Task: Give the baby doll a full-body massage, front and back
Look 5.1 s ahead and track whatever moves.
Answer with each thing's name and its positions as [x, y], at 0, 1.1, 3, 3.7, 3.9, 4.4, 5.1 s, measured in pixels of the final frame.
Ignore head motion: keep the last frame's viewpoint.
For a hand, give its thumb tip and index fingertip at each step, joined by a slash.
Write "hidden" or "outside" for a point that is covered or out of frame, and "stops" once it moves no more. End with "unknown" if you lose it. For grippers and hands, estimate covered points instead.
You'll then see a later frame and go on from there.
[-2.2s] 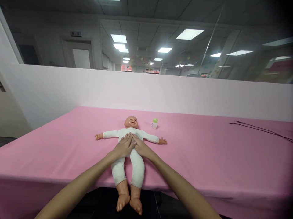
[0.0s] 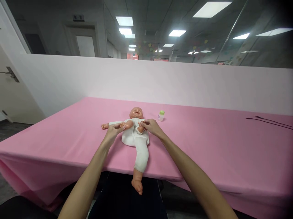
left hand: [127, 127]/[127, 127] [130, 126]/[129, 126] [115, 178]/[116, 173] [126, 132]/[126, 133] [119, 167]/[120, 164] [121, 140]/[121, 139] [114, 166]/[114, 161]
right hand: [141, 122]/[144, 128] [138, 126]/[138, 131] [163, 118]/[166, 123] [146, 116]/[145, 119] [161, 112]/[162, 117] [153, 112]/[153, 115] [167, 118]/[168, 122]

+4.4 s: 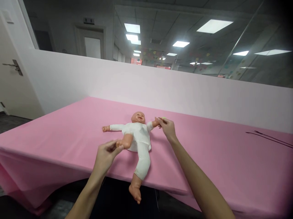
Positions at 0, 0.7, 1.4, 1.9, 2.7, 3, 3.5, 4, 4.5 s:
left hand: [125, 145]/[124, 144] [114, 172]/[114, 167] [117, 148]/[117, 149] [116, 127]/[113, 129] [117, 118]/[113, 120] [130, 121]/[128, 120] [120, 117]/[118, 119] [130, 121]/[128, 120] [126, 120]/[123, 121]
right hand: [157, 118]/[156, 122] [170, 125]/[170, 129] [160, 156]/[156, 151] [141, 206]/[147, 181] [161, 174]/[163, 161] [155, 139]/[153, 134] [156, 152]/[155, 145] [151, 152]/[150, 146] [152, 154]/[151, 148]

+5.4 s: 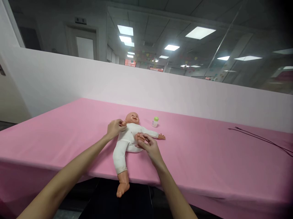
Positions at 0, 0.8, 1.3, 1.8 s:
left hand: [126, 126]/[124, 126] [129, 129]/[128, 129] [111, 118]/[108, 122] [129, 129]/[128, 129]
right hand: [139, 140]/[139, 136] [131, 139]/[132, 134] [141, 192]/[142, 178] [131, 136]/[132, 132]

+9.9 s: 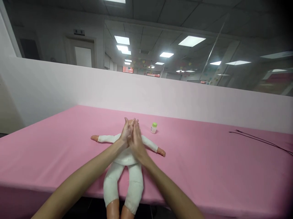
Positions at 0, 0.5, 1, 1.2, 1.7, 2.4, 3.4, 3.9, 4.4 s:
left hand: [130, 120]/[137, 118] [123, 132]/[128, 123] [128, 142]/[135, 131] [131, 137]/[138, 133] [125, 136]/[125, 137] [124, 142]/[125, 145] unknown
right hand: [128, 132]/[136, 120] [110, 150]/[119, 126] [108, 155]/[117, 129] [131, 128]/[131, 123] [133, 136]/[133, 139] [131, 143]/[131, 147] unknown

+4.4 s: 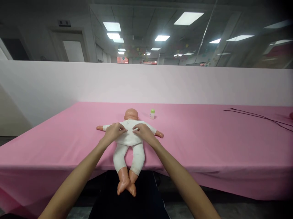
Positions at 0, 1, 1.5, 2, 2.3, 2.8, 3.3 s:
left hand: [126, 130]/[125, 133] [129, 129]/[130, 132] [128, 135]/[128, 139] [127, 139]/[128, 143] [126, 141]/[127, 144] [130, 139]/[124, 144] [127, 124]/[126, 125]
right hand: [134, 131]/[132, 129] [135, 129]/[133, 132] [133, 134]/[131, 137] [132, 139]/[131, 142] [134, 141]/[132, 143] [133, 141]/[134, 142] [134, 123]/[134, 124]

